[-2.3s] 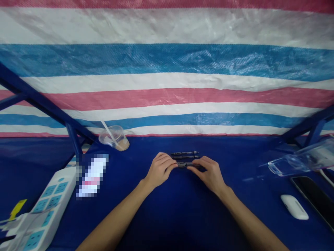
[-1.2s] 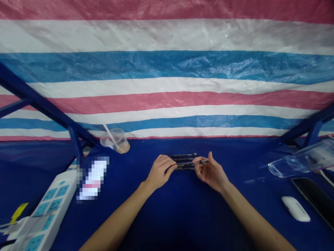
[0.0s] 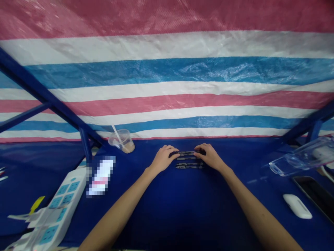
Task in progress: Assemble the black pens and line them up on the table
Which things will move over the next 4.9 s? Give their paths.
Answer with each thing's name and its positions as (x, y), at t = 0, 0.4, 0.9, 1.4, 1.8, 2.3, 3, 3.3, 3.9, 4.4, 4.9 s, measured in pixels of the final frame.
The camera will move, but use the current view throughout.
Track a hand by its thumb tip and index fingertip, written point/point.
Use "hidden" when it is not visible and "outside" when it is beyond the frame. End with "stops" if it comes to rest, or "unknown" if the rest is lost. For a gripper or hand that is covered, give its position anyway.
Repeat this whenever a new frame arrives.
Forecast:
left hand: (179, 154)/(179, 151) (180, 159)/(180, 154) (178, 158)/(179, 151) (182, 169)/(183, 167) (183, 170)/(184, 168) (182, 168)/(183, 167) (182, 168)/(181, 167) (181, 165)/(178, 171) (183, 168)/(181, 163) (182, 168)/(182, 161) (180, 166)/(181, 165)
right hand: (195, 153)/(194, 150) (194, 157)/(192, 153) (194, 161)/(194, 160) (189, 167)/(189, 168) (189, 169)/(188, 168) (189, 167)/(188, 168) (189, 167)/(186, 168) (189, 169)/(186, 169) (190, 166)/(187, 165) stops

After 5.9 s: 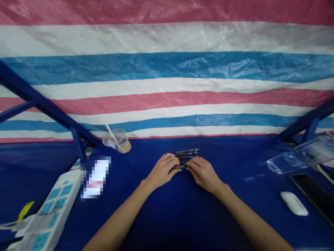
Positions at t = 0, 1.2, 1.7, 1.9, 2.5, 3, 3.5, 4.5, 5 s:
left hand: (181, 170)/(180, 166) (182, 168)/(182, 167) (184, 168)/(184, 167) (187, 170)/(186, 165) (186, 168)/(187, 165) (183, 166)/(183, 164) (180, 165)/(181, 163) stops

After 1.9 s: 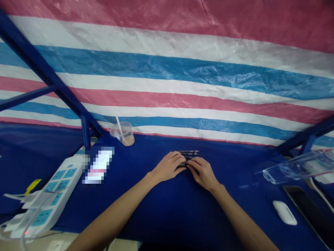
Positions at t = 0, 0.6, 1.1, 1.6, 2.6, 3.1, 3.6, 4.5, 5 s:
left hand: (185, 167)/(185, 163) (185, 166)/(186, 163) (182, 163)/(183, 162) (179, 162)/(181, 160) (179, 163)/(180, 161) (178, 163)/(179, 162) (178, 162)/(179, 160) (176, 157)/(177, 156) (180, 165)/(181, 163)
right hand: (189, 166)/(185, 164) (190, 166)/(185, 165) (191, 165)/(186, 163) (190, 164)/(185, 162) (189, 165)/(185, 162) (188, 165)/(184, 163) (188, 165)/(185, 163) (194, 161)/(190, 159) (188, 165)/(185, 164)

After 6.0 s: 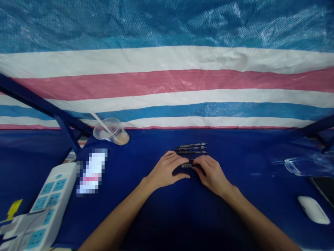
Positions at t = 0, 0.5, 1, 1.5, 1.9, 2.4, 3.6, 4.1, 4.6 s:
left hand: (191, 177)/(189, 163) (184, 165)/(184, 163) (183, 163)/(181, 165) (183, 164)/(184, 161) (183, 163)/(184, 163) (184, 164)/(182, 165) (185, 165)/(181, 166) (185, 165)/(183, 165) (178, 157)/(177, 159)
right hand: (195, 166)/(192, 166) (195, 165)/(192, 163) (196, 164)/(195, 165) (196, 163)/(194, 162) (196, 164)/(193, 163) (196, 163)/(195, 164) (195, 164)/(194, 164) (195, 165)/(195, 166) (209, 152)/(200, 155)

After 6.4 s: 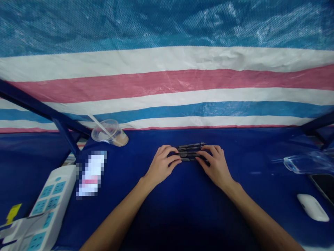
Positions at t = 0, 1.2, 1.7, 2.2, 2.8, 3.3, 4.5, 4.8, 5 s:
right hand: (198, 157)/(197, 154) (194, 162)/(193, 161) (195, 162)/(194, 162) (196, 161)/(194, 161) (193, 165)/(194, 163) (193, 165)/(191, 165) (195, 164)/(190, 162) stops

